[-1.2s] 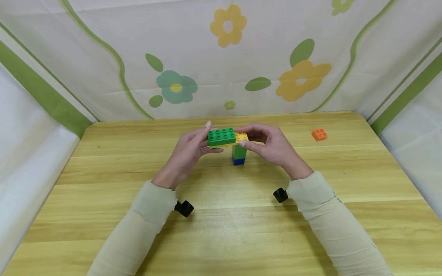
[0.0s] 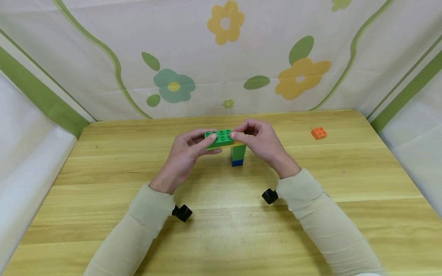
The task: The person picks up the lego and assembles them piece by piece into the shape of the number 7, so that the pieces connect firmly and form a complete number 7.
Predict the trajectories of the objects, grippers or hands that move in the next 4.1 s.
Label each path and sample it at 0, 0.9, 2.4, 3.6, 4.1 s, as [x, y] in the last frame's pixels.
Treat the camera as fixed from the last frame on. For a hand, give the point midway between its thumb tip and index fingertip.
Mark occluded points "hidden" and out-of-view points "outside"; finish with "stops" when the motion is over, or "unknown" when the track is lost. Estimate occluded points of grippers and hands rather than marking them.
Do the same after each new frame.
small orange lego brick: [318, 133] [318, 133] [318, 133] [273, 118] [252, 127]
right hand: [232, 135] [266, 129] [321, 132] [276, 117] [254, 126]

